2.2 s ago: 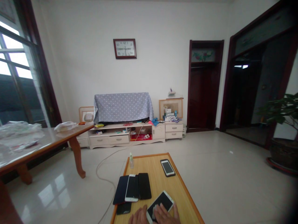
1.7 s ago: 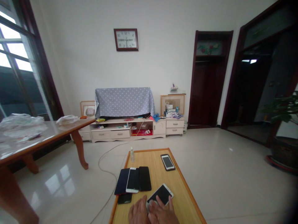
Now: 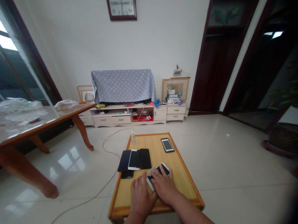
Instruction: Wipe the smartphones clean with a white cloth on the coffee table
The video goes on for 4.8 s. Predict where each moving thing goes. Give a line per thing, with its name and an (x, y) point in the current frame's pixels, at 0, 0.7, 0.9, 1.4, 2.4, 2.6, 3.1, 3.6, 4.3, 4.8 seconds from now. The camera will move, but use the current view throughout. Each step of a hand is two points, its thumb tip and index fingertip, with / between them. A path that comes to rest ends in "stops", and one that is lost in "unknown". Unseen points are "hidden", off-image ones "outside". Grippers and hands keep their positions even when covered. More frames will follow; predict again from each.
small white cloth: (153, 172) (161, 169) (159, 174) (164, 174) (163, 167) (163, 166) (166, 167) (167, 166) (151, 179) (155, 180)
right hand: (154, 178)/(152, 171) (159, 177)/(158, 170) (159, 180)/(156, 175) (163, 182)/(160, 176) (163, 172)/(161, 166) (164, 173)/(162, 165) (165, 178)/(164, 167) (166, 174)/(165, 166) (153, 183)/(149, 176) (157, 186)/(153, 179)

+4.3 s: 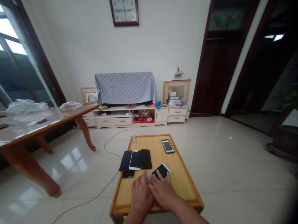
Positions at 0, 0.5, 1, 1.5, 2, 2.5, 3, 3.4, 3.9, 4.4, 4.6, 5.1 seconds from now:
small white cloth: (151, 177) (155, 178) (161, 177) (169, 171) (163, 175) (154, 182) (152, 185) (156, 169) (162, 164) (167, 169) (161, 176) (169, 169)
left hand: (149, 187)/(146, 173) (150, 189)/(146, 173) (152, 189)/(147, 174) (153, 189)/(147, 173) (153, 189)/(147, 174) (150, 189)/(147, 174) (151, 189)/(146, 173) (153, 188)/(146, 172) (152, 189)/(147, 173) (154, 189)/(150, 176) stops
right hand: (153, 181)/(150, 175) (157, 184)/(153, 178) (162, 184)/(158, 177) (167, 178)/(166, 173) (161, 183)/(159, 177) (154, 185)/(151, 181) (154, 188)/(149, 188) (157, 173)/(155, 169) (160, 171)/(159, 165) (167, 177)/(164, 171) (163, 183)/(160, 176) (169, 171)/(167, 169)

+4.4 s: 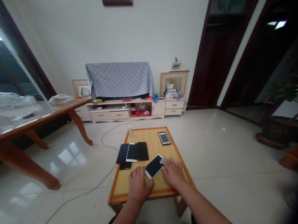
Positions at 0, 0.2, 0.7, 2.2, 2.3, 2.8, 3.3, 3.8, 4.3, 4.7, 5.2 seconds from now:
small white cloth: (163, 161) (158, 167) (165, 161) (160, 159) (166, 155) (148, 166) (148, 166) (154, 161) (171, 156) (161, 158) (163, 156)
left hand: (150, 179)/(147, 168) (151, 179)/(147, 168) (151, 178)/(148, 169) (147, 174)/(149, 171) stops
right hand: (163, 169)/(161, 162) (159, 174)/(157, 167) (165, 162)/(163, 160) (160, 158)/(158, 161) (165, 154)/(163, 157) (151, 168)/(150, 171) (151, 168)/(149, 171) (156, 164)/(154, 166) (173, 153)/(170, 154) (162, 159)/(160, 158) (163, 155)/(162, 158)

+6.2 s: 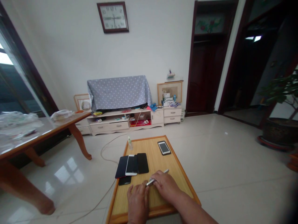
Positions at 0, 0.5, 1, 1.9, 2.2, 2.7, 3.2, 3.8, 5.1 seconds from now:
white smartphone: (156, 179) (147, 181) (147, 182) (146, 180) (146, 180) (147, 178) (148, 179) (151, 179) (154, 179)
small white cloth: (154, 177) (156, 177) (158, 169) (144, 176) (143, 176) (140, 182) (149, 181) (160, 181) (163, 168)
left hand: (147, 189)/(148, 183) (146, 189)/(145, 186) (143, 189)/(145, 191) (143, 190)/(145, 190) (143, 189)/(145, 189) (142, 190)/(145, 189) (145, 191)/(147, 190) (149, 190)/(144, 182) (147, 189)/(148, 187)
right hand: (156, 182)/(150, 181) (152, 178)/(150, 176) (158, 168)/(156, 166) (149, 181)/(142, 177) (149, 180)/(142, 176) (145, 184)/(140, 181) (146, 189)/(141, 175) (157, 171)/(158, 171) (164, 166)/(164, 168)

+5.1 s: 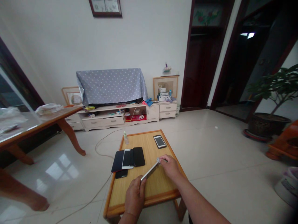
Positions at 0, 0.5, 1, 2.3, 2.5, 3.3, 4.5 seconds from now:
white smartphone: (150, 171) (153, 169) (149, 173) (152, 168) (149, 173) (146, 171) (142, 175)
small white cloth: (160, 161) (143, 178) (151, 167) (142, 178) (150, 167) (153, 167) (143, 166)
left hand: (144, 181)/(145, 179) (143, 182)/(144, 183) (144, 182)/(145, 180) (143, 182)/(144, 183) (144, 181)/(144, 179) (145, 182)/(137, 173) (141, 181)/(142, 181)
right hand: (161, 159)/(160, 160) (146, 176)/(144, 178) (152, 167)/(151, 170) (145, 176)/(143, 178) (151, 168)/(149, 170) (151, 170)/(149, 168) (149, 174)/(141, 167)

